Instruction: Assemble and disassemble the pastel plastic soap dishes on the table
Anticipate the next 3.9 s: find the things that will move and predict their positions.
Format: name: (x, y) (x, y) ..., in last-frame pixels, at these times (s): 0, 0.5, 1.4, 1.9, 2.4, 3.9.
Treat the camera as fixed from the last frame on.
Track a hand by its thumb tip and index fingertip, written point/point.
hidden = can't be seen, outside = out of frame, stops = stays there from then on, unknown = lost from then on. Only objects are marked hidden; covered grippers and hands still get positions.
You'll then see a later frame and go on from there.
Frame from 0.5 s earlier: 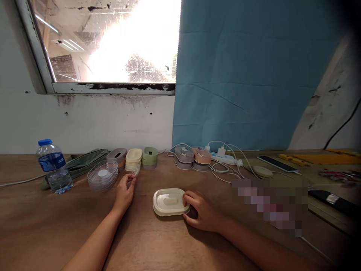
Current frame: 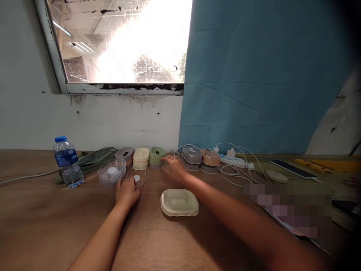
green slotted soap dish insert: (157, 152) (156, 149) (181, 199) (180, 201) (180, 205) (181, 198)
clear soap dish lid: (136, 178) (136, 178) (136, 178) (136, 178) (163, 179) (182, 190)
left hand: (135, 188)/(137, 187) (137, 187)/(138, 180) (169, 215)/(175, 202) (143, 192)/(145, 180) (149, 177)/(149, 177) (165, 197)/(168, 183)
right hand: (164, 167)/(161, 160) (151, 155)/(153, 151) (201, 213)/(182, 200) (196, 218)/(183, 194) (195, 208)/(194, 179) (194, 211)/(187, 191)

